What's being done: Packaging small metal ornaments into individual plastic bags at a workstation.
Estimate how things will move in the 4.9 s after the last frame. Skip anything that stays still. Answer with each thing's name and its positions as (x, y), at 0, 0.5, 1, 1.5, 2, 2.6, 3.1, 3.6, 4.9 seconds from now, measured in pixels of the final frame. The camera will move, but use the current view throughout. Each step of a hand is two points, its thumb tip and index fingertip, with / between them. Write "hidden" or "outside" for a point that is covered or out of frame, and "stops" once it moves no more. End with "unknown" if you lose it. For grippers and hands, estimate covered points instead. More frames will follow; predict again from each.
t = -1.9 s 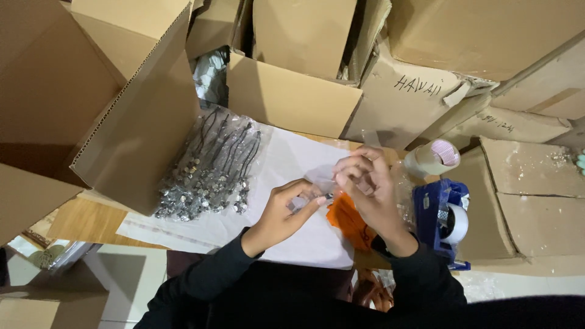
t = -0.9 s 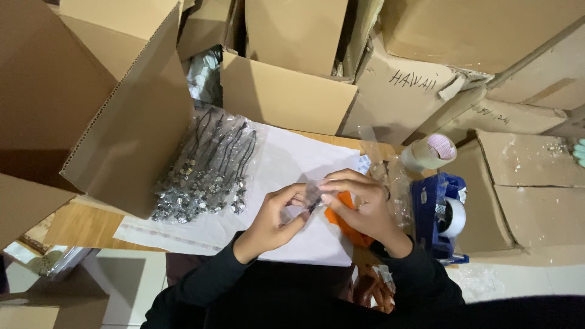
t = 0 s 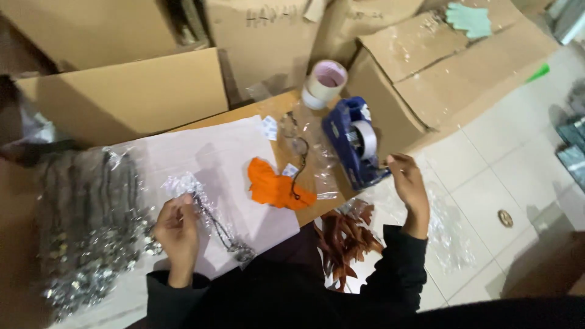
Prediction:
right hand: (390, 159)/(383, 164) (385, 161)/(381, 168) (392, 162)/(391, 150) (390, 169)/(389, 165) (394, 169)/(383, 180) (394, 173)/(398, 168) (389, 176)/(393, 169) (388, 178)/(391, 190) (388, 174)/(385, 166)

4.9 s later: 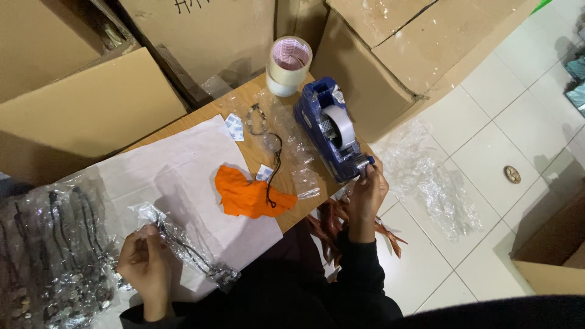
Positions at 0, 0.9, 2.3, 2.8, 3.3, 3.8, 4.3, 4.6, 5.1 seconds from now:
right hand: (369, 166)/(364, 158) (369, 167)/(362, 177) (368, 166)/(365, 155) (368, 166)/(363, 158) (371, 168)/(362, 157) (369, 168)/(366, 157) (367, 166)/(361, 159) (359, 171)/(362, 187) (359, 191)/(357, 192)

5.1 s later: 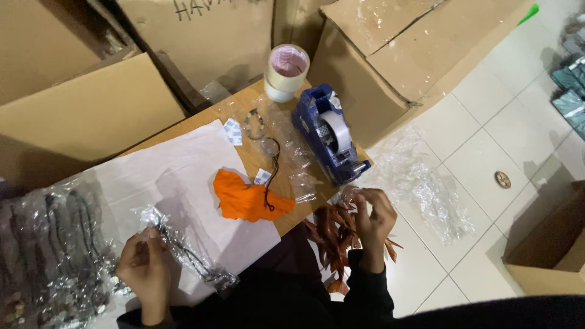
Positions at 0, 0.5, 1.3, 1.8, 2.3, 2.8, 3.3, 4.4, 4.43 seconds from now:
black cord necklace in a clear plastic bag: (190, 253) (189, 259) (163, 280) (151, 291) (154, 291) (157, 289) (172, 272) (170, 276) (169, 276)
left hand: (151, 232)/(154, 232) (153, 240)/(156, 237) (148, 252)/(160, 247) (146, 267)/(156, 267) (153, 261)/(158, 264) (155, 258)/(156, 252) (162, 253)/(142, 249) (155, 254)/(139, 237) (154, 255)/(139, 238)
right hand: (358, 194)/(356, 195) (307, 211)/(308, 202) (170, 265)/(167, 268) (168, 267)/(175, 274) (178, 258)/(194, 265) (185, 247)/(185, 242) (173, 231)/(184, 207) (170, 246)/(174, 251) (170, 245)/(174, 251)

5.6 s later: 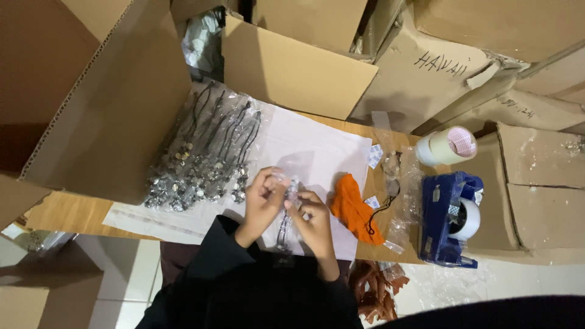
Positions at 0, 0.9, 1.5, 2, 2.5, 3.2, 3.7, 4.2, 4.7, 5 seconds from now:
black cord necklace in a clear plastic bag: (285, 219) (303, 201) (195, 133) stops
empty clear plastic bag: (403, 212) (403, 212) (403, 212) (403, 212) (403, 212) (416, 222) (437, 235) (475, 272) (360, 192) (358, 191)
left hand: (281, 186)/(280, 170) (293, 213)/(306, 192) (198, 177)/(199, 139) (235, 168)/(214, 139) (264, 189)/(246, 165) (271, 195)/(255, 172) (278, 200)/(262, 175) (287, 214)/(279, 185) (290, 219)/(289, 193) (312, 231)/(315, 203)
right hand: (282, 204)/(292, 222) (300, 210)/(307, 207) (314, 210)/(320, 201) (361, 222)/(363, 219) (416, 235)/(420, 231) (402, 237)/(416, 245) (445, 270)/(457, 270) outside (388, 222)/(400, 223) (402, 222)/(402, 220)

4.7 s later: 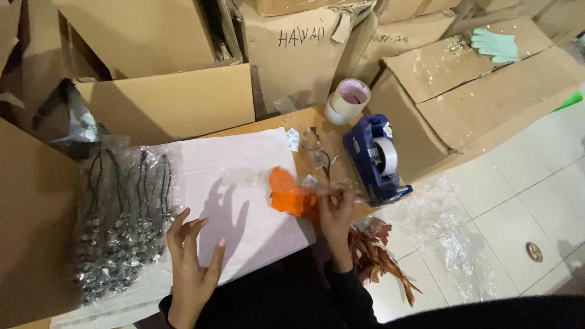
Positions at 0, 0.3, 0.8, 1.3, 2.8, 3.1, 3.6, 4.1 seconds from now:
orange cloth: (292, 196) (292, 196) (292, 196) (292, 196) (299, 211) (330, 153) (247, 147) (253, 128)
black cord necklace with metal beads: (322, 160) (322, 160) (325, 169) (362, 198) (190, 229) (201, 207) (192, 203) (204, 208)
empty clear plastic bag: (279, 183) (276, 183) (268, 186) (264, 185) (251, 216) stops
left hand: (221, 242)/(207, 220) (252, 240)/(244, 214) (294, 232)/(286, 202) (294, 223)/(280, 195) (177, 235)/(204, 238) (202, 191)/(222, 195) (188, 199)/(206, 200) (206, 228)/(216, 198)
right hand: (324, 194)/(332, 189) (337, 186)/(338, 185) (329, 170)/(339, 178) (425, 215)/(417, 210) (292, 201)/(286, 188) (346, 156)/(352, 132) (241, 138)/(254, 120) (253, 131)/(255, 107)

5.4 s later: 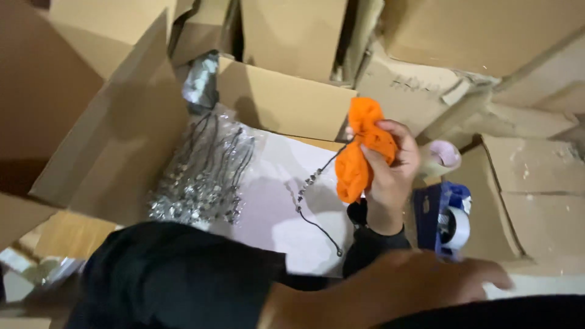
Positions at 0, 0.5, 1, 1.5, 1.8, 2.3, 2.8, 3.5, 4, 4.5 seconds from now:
orange cloth: (363, 149) (366, 150) (359, 149) (351, 152) (354, 143) (323, 140) (318, 161) (321, 173) (298, 163) (298, 159)
black cord necklace with metal beads: (309, 183) (315, 182) (303, 184) (305, 213) (301, 202) (296, 204) (292, 193) (298, 193) (283, 182) (288, 181)
left hand: (488, 319)/(507, 286) outside/(442, 291) outside/(428, 263) (339, 154)/(338, 134) (331, 159)/(330, 165) (319, 142)/(318, 154) (312, 138)/(320, 126) (276, 110)/(276, 110) (200, 65)/(204, 74) (200, 88)/(203, 87)
right hand: (367, 144)/(382, 127) (369, 146)/(382, 130) (361, 147)/(375, 129) (355, 148)/(363, 132) (353, 135)/(367, 131) (328, 133)/(323, 126) (324, 139)/(310, 146) (318, 148)/(308, 147) (297, 155)/(289, 152) (292, 153)/(288, 146)

